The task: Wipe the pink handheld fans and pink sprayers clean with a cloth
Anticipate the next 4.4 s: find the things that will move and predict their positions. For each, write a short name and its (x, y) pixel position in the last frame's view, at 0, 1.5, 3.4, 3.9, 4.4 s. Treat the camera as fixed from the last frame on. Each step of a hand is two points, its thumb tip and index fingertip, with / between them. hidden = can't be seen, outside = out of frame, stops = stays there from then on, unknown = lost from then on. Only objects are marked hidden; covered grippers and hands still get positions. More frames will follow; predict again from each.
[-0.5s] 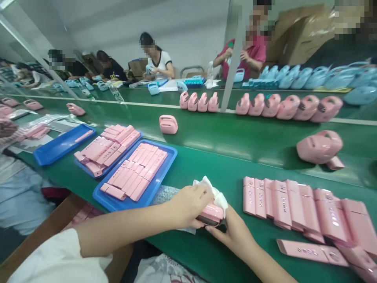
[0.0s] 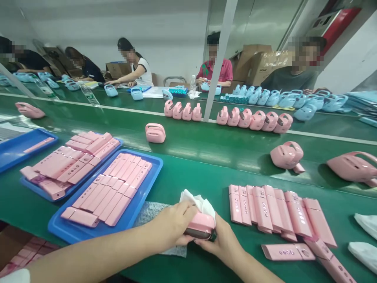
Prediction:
white cloth: (199, 204) (199, 203) hidden hidden (206, 200)
pink rounded device with handle: (156, 133) (179, 182) stops
left hand: (188, 239)/(196, 214) (184, 174)/(184, 168) (203, 250)/(193, 208) (205, 253)/(194, 207) (204, 249)/(200, 209)

